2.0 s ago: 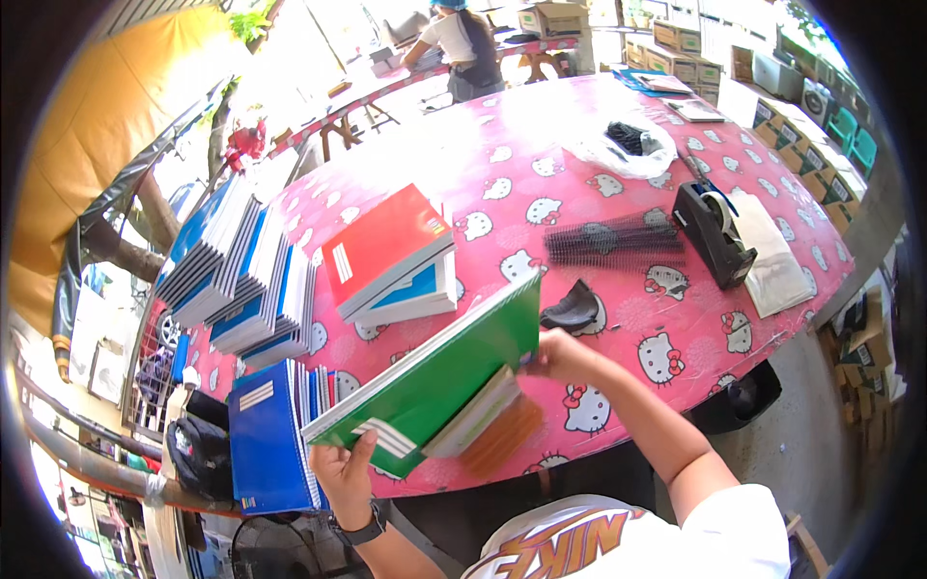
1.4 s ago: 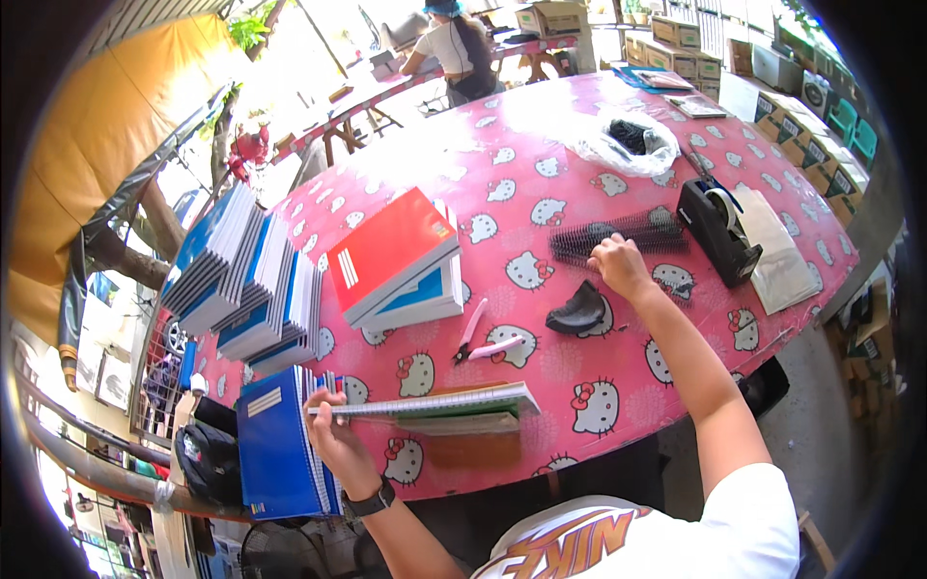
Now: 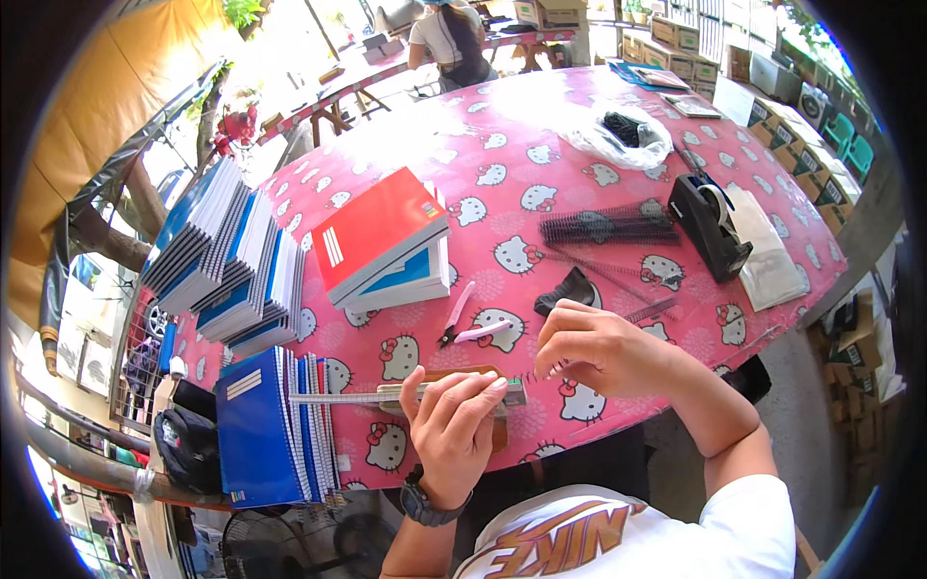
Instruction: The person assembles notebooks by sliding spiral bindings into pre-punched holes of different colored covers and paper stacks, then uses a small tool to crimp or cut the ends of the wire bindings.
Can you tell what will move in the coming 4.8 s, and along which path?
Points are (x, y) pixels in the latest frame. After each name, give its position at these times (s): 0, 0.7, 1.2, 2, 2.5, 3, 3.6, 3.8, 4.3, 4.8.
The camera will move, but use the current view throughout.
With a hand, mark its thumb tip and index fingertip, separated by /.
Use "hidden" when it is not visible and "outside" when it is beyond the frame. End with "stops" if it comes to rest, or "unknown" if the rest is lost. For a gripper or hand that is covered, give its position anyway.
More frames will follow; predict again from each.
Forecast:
green notebook: (394, 397) (389, 392) (377, 396) (376, 394) (371, 399) (383, 393) (403, 400) (404, 405) (399, 404) (421, 392)
black rubber pad: (566, 292) (566, 292) (561, 292) (583, 363) (530, 339) (508, 341) (484, 384) (495, 370) (454, 378) (424, 370)
black spiral coil: (623, 327) (617, 354) (585, 389) (588, 372) (592, 368) (591, 378) (565, 376) (571, 371) (528, 388) (470, 381)
left hand: (497, 392)/(501, 385) (516, 392)/(514, 370) (534, 385)/(520, 374) (525, 375)/(511, 373) (510, 395)/(492, 376) (478, 394)/(446, 386) (442, 398)/(407, 387) (445, 401)/(406, 384) (447, 401)/(380, 362) (346, 393)/(328, 372)
right hand: (556, 372)/(547, 364) (550, 370)/(516, 345) (558, 316)/(571, 278) (578, 382)/(580, 346) (568, 338)/(517, 340) (518, 367)/(498, 347) (507, 395)/(471, 384) (478, 377)/(455, 361) (460, 390)/(439, 377) (430, 375)/(412, 364)

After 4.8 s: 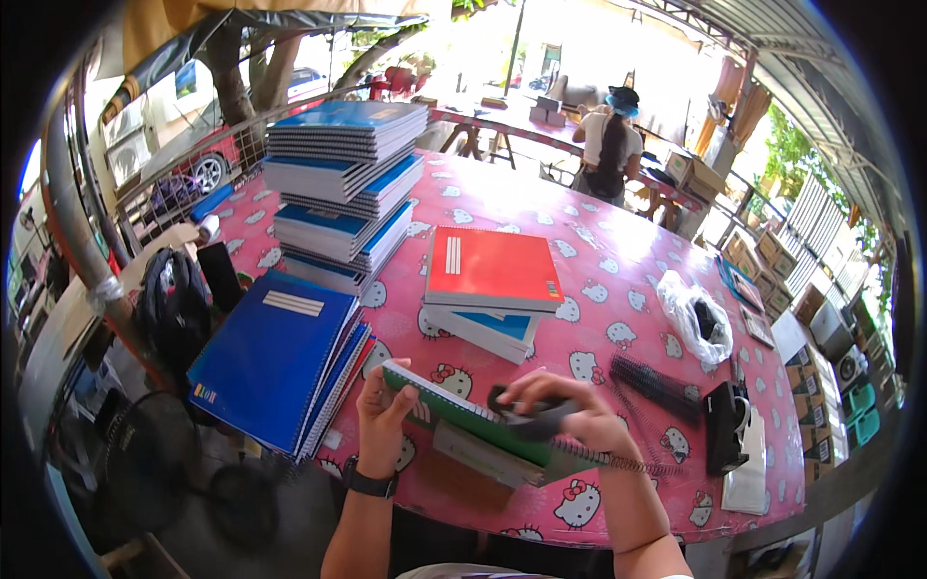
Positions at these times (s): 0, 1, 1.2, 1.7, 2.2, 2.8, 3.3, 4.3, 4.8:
green notebook: (485, 430) (501, 436) (502, 436) (510, 439) (577, 447) (580, 462) (525, 394) (279, 341) (280, 339)
black rubber pad: (536, 418) (493, 382) (488, 375) (461, 366) (620, 415) stops
black spiral coil: (558, 446) (528, 431) (531, 426) (530, 422) (598, 427) (588, 431) (534, 341) hidden hidden
left hand: (417, 389)/(405, 358) (430, 377)/(421, 345) (426, 376)/(417, 344) (430, 379)/(425, 347) (529, 400)/(533, 373) (569, 437)/(569, 424) (359, 340)/(371, 341) (306, 436)/(299, 370) (313, 440)/(298, 373)
right hand: (558, 426)/(524, 407) (513, 377)/(490, 372) (518, 374)/(479, 370) (465, 377)/(463, 361) (648, 413)/(650, 391) (585, 448)/(607, 425) (671, 427)/(721, 351) (509, 321)/(510, 312) (488, 293)/(491, 291)

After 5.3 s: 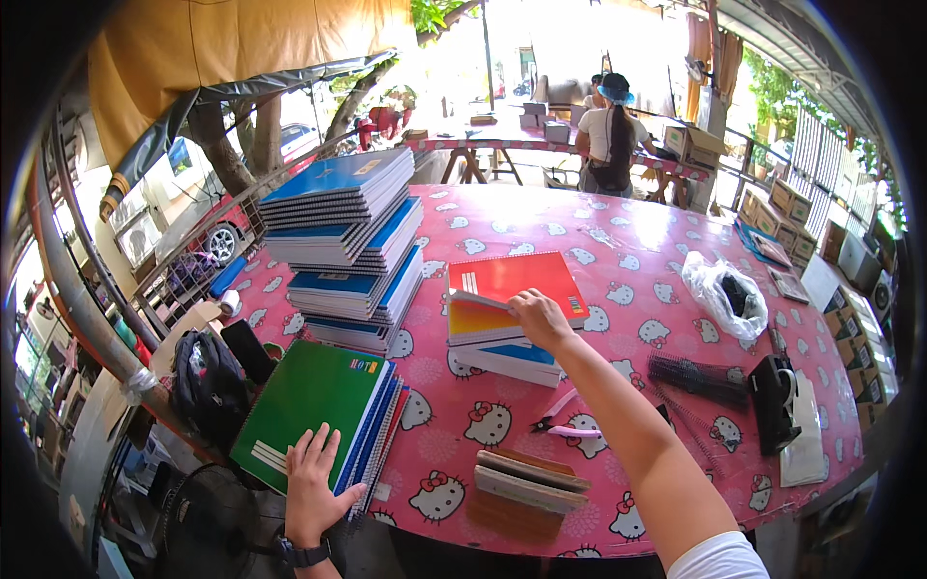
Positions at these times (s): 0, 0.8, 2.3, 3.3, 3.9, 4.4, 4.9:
green notebook: (309, 410) (357, 430) stops
red notebook: (514, 288) (512, 453) (581, 510) (534, 469) (514, 453) stops
black spiral coil: hidden hidden hidden (708, 380) (668, 489) (667, 479) (674, 478)
left hand: (362, 490)/(337, 437) (417, 465)/(410, 434) (459, 475)/(464, 436) (453, 448)/(392, 399) (614, 488)/(610, 464) (607, 485)/(610, 458) (610, 487)/(617, 460)
right hand: (514, 312)/(513, 310) (553, 523)/(553, 495) (623, 524)/(621, 500) (706, 384)/(707, 371) (646, 493)/(636, 463) (632, 487)/(633, 469) (634, 494)/(635, 476)

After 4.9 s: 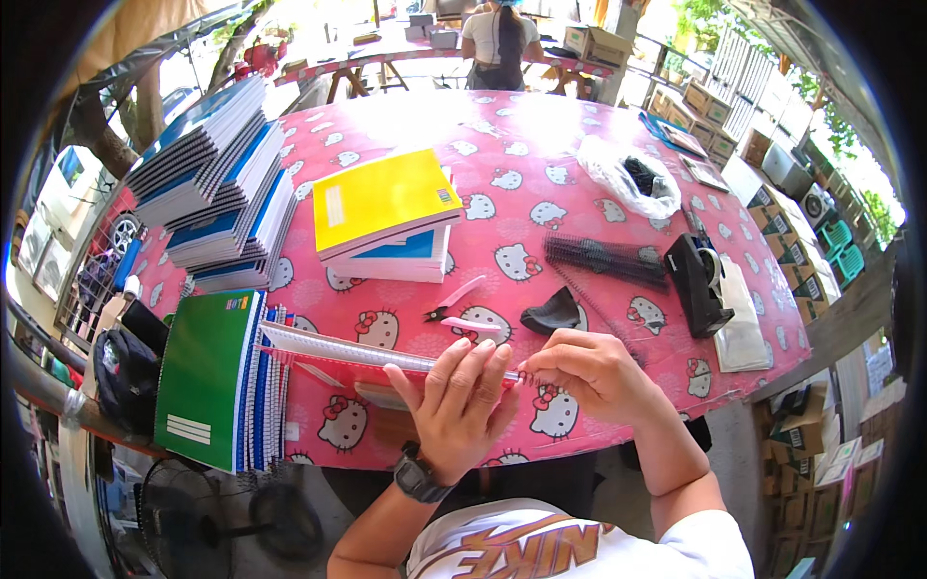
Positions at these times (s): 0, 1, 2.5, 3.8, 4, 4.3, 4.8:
red notebook: (388, 359) (379, 365) (384, 372) (380, 377) (378, 378) stops
black rubber pad: (552, 311) (552, 311) (532, 319) (534, 346) (505, 343) (482, 353) (437, 356)
black spiral coil: (579, 368) (595, 353) (580, 417) (565, 385) (571, 409) (534, 371) (501, 383)
left hand: (508, 385)/(504, 352) (496, 385)/(494, 374) (500, 406)/(486, 396) (450, 393)/(420, 376) (437, 390)/(401, 375) (422, 383)/(382, 370) (431, 385)/(362, 319)
right hand: (535, 391)/(529, 369) (526, 390)/(524, 370) (523, 332)/(533, 304) (526, 379)/(488, 360) (523, 360)/(481, 347) (522, 357)/(466, 352) (455, 360)/(432, 354)

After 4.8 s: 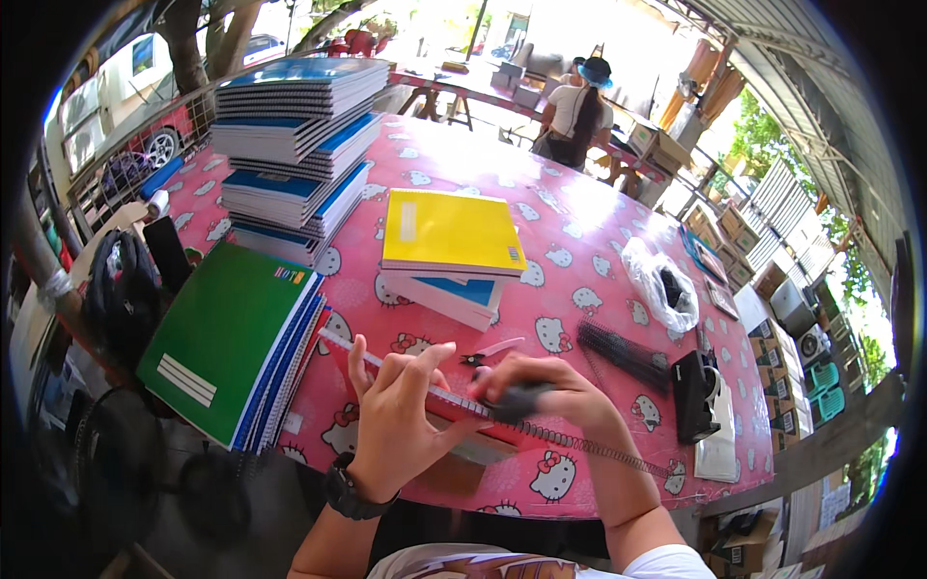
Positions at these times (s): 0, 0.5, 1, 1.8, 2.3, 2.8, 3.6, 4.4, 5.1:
red notebook: (427, 398) (414, 410) (430, 407) (446, 428) (438, 426) (453, 424) (607, 470) (522, 474) (195, 297)
black rubber pad: (517, 401) (475, 376) (470, 363) (452, 331) (425, 323) (505, 329) (565, 395) stops
black spiral coil: (558, 437) (507, 436) (487, 398) (489, 392) (480, 387) (482, 393) (577, 464) hidden hidden
left hand: (484, 425)/(448, 346) (387, 366)/(332, 302) (375, 356)/(344, 306) (374, 352)/(350, 310) (366, 350)/(350, 314) (366, 357)/(358, 328) (542, 467)/(528, 445) (543, 452)/(540, 431) (264, 216)/(267, 208)
right hand: (529, 409)/(496, 397) (508, 402)/(474, 379) (475, 369)/(455, 354) (462, 340)/(437, 330) (435, 327)/(406, 321) (496, 347)/(510, 320) (565, 484)/(582, 449) (555, 474)/(577, 442) outside

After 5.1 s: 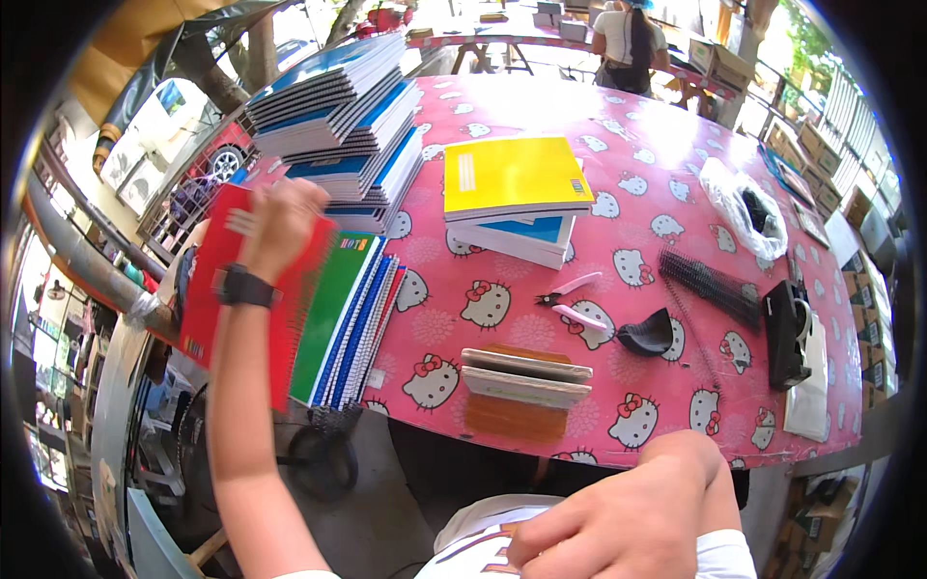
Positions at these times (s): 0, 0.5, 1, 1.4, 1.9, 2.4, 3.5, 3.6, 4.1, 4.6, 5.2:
red notebook: (253, 289) (280, 305) (296, 310) stops
yellow notebook: (514, 175) (514, 175) (514, 175) (502, 180) (505, 173) (581, 256) (519, 335) (488, 334) (478, 351) (520, 334) (525, 332)
black spiral coil: (691, 330) (691, 330) (691, 330) (691, 330) (691, 330) (691, 330) (691, 330) (691, 330) (683, 330) (704, 366) (686, 385)
left hand: (308, 206)/(311, 198) (381, 252)/(355, 242) (524, 220)/(523, 194) (539, 207)/(539, 197) (534, 197)/(545, 176) (530, 279)/(552, 265) (441, 330)/(427, 300) (432, 336)/(420, 312) (378, 286)/(396, 286) (619, 382)/(601, 338) (600, 379)/(610, 368)
right hand: outside (509, 529)/(480, 508) (570, 364)/(571, 347) (615, 364)/(618, 353) (606, 369)/(611, 355) (682, 321)/(629, 304) (597, 378)/(598, 361) (579, 386)/(579, 371) (674, 310)/(680, 298) (672, 372)/(670, 337) (655, 391)/(642, 370)

